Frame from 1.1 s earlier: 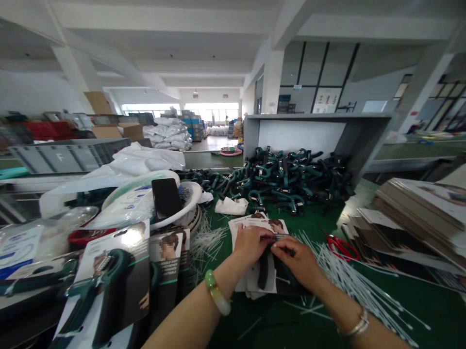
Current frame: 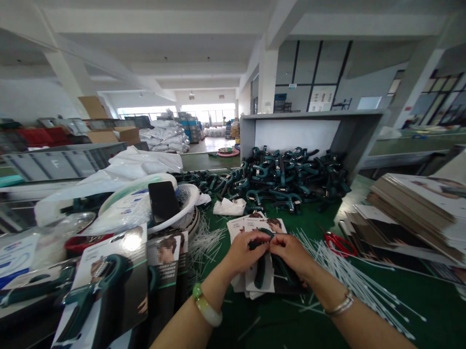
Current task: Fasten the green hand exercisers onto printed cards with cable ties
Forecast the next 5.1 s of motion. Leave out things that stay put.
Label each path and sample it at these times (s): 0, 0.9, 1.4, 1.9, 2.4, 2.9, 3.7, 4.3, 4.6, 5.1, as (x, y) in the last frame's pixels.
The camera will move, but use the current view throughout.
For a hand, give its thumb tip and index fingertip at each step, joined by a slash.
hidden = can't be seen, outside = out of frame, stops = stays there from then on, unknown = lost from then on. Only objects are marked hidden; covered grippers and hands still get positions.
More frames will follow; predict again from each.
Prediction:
printed card: (271, 264) (268, 259) (269, 261) (269, 263) (270, 262) (270, 258) (266, 252) stops
white cable tie: (268, 241) (261, 235) (264, 240) (268, 245) (271, 250) hidden hidden hidden hidden hidden
left hand: (267, 245)/(272, 241) (260, 241)/(260, 237) (259, 245)/(258, 242) (267, 244)/(261, 240) (269, 244)/(262, 239) (249, 243)/(242, 237) (253, 261)/(259, 260) (253, 262)/(257, 261) (252, 261)/(257, 261) (256, 263)/(258, 257)
right hand: (269, 246)/(272, 252) (268, 235)/(262, 236) (264, 237)/(259, 237) (273, 257)/(272, 260) (274, 252)/(273, 259) (289, 274)/(283, 276) (268, 259)/(264, 256) (269, 260)/(262, 258) (269, 260)/(262, 258) (265, 262)/(259, 265)

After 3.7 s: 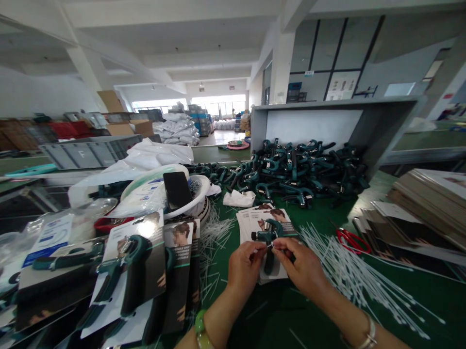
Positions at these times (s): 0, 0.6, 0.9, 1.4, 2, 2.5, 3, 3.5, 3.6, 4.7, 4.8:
green hand exerciser: (270, 236) (270, 236) (270, 236) (270, 236) (270, 231) (285, 242) (285, 241) (280, 242) (280, 240) stops
printed card: (275, 242) (275, 242) (275, 242) (276, 242) (277, 241) (296, 248) (296, 247) (289, 255) stops
red-handled scissors: (352, 241) (352, 241) (352, 241) (352, 241) (352, 241) (352, 241) (352, 241) (345, 238) (344, 235) (305, 252) (305, 253)
left hand: (262, 250)/(268, 250) (261, 250)/(266, 250) (261, 250)/(266, 250) (264, 252)/(267, 247) (266, 252)/(268, 249) (262, 253)/(260, 253) (267, 249)/(260, 250) (264, 251)/(258, 248) (264, 252)/(257, 247) (275, 246)/(276, 250) (277, 247)/(278, 250)
right hand: (277, 249)/(273, 246) (278, 250)/(271, 248) (278, 250)/(271, 248) (274, 251)/(268, 254) (285, 238)/(282, 243) (280, 261)/(276, 268) (279, 262)/(273, 270) (347, 238)/(349, 240) (345, 237)/(349, 239) (317, 255)/(302, 247) (315, 254)/(301, 244)

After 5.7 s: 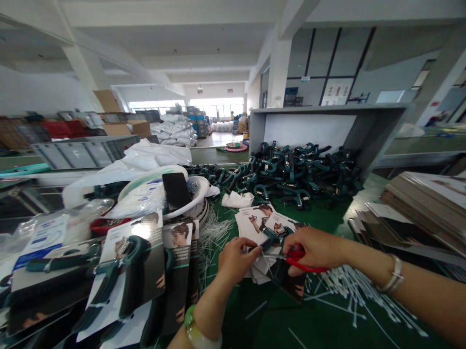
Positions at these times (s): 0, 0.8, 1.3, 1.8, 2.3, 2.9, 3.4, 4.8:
green hand exerciser: (277, 240) (275, 241) (225, 244) (168, 247) (103, 251) stops
printed card: (284, 252) (281, 253) (230, 253) (175, 254) (114, 254) stops
red-handled scissors: (293, 259) (328, 233) (347, 238) (359, 241) stops
printed card: (255, 226) (255, 226) (255, 226) (255, 226) (267, 235) (268, 231) (264, 229) (291, 254)
white cable tie: hidden hidden hidden hidden (297, 223) (284, 234) (280, 235) hidden
left hand: (258, 249)/(255, 248) (251, 246)/(250, 240) unknown
right hand: (292, 277)/(287, 259) (317, 239)/(313, 234) (347, 237)/(343, 241) (323, 236)/(318, 239) (302, 232)/(302, 237) (291, 244)/(292, 249) (309, 245)/(302, 245) unknown

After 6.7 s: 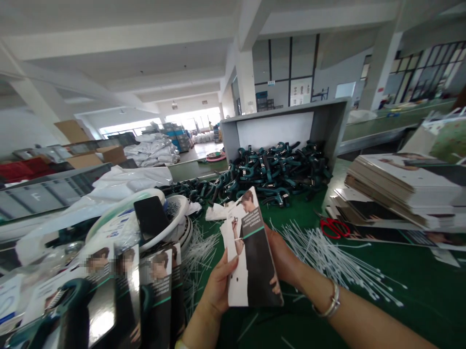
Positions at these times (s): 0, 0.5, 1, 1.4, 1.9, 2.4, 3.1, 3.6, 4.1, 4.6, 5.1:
printed card: (251, 252) (266, 259) (266, 255) (258, 249) (255, 249) (243, 235) (238, 238) (234, 243) (234, 244) (243, 247) (258, 253)
white cable tie: hidden hidden hidden hidden hidden hidden (265, 271) (262, 262) (259, 259) (258, 261) (266, 264)
left hand: (239, 259)/(239, 238) (250, 265)/(250, 243) (251, 265)/(252, 249) (248, 261)/(246, 239) (247, 257)/(243, 238) (236, 246)/(229, 233) (229, 243)/(226, 231) (233, 245)/(229, 233) (233, 247)/(230, 234) (244, 252)/(240, 239) (246, 259)/(239, 241)

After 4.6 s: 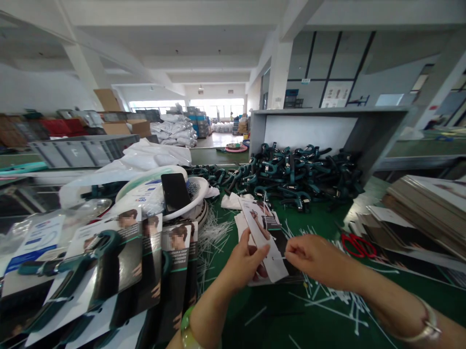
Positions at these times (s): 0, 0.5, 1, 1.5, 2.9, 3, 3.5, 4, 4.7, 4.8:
printed card: (266, 240) (278, 250) (279, 251) (276, 249) (285, 247) (283, 247) (284, 248) (286, 251) (281, 240) (283, 237)
white cable tie: (282, 258) (288, 263) (282, 265) (277, 264) (256, 250) (255, 250) hidden hidden (254, 235) (274, 256)
left hand: (268, 246)/(262, 232) (267, 252)/(258, 233) (268, 253)/(259, 235) (265, 250)/(257, 232) (272, 249)/(265, 257) (270, 248)/(263, 257) (269, 254)/(260, 255) (275, 263)/(265, 259) (253, 237)/(257, 240) (265, 239)/(266, 244)
right hand: (287, 252)/(294, 265) (301, 250)/(297, 259) (289, 271)/(281, 261) (282, 262)/(282, 272) (289, 263)/(297, 278) (289, 262)/(296, 278) (288, 263)/(294, 278) (298, 287)/(292, 265) (301, 268)/(294, 256) (306, 266)/(299, 254)

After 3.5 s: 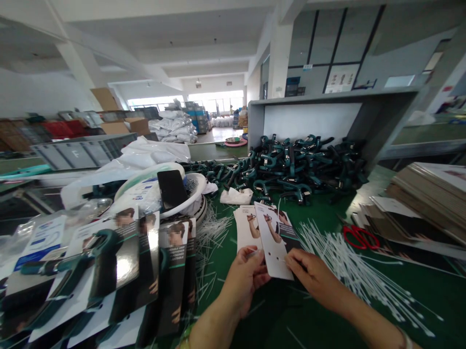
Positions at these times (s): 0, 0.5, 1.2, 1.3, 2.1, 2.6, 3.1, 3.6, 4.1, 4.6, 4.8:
printed card: (281, 242) (284, 245) (278, 234) (280, 232) (284, 228) (283, 228) (283, 231) (277, 238) (261, 239) (265, 246) (268, 243)
white cable tie: hidden hidden (249, 231) (270, 252) (287, 252) (284, 249) (283, 247) (274, 260) (234, 244) stops
left hand: (266, 249)/(258, 250) (272, 258)/(262, 254) (248, 232)/(253, 236) (261, 235)/(262, 239) (289, 240)/(285, 250) (286, 241)/(281, 251) (283, 237)/(279, 248) (264, 229)/(261, 230) (242, 239)/(240, 247) (250, 255)/(240, 230) (254, 255)/(246, 229)
right hand: (286, 258)/(291, 273) (295, 281)/(289, 260) (298, 263)/(291, 251) (303, 261)/(296, 248) (307, 259)/(302, 248) (306, 259)/(301, 248) (307, 259)/(301, 249) (296, 264)/(288, 252) (277, 266)/(263, 258) (288, 185)/(286, 180) (287, 185)/(283, 180)

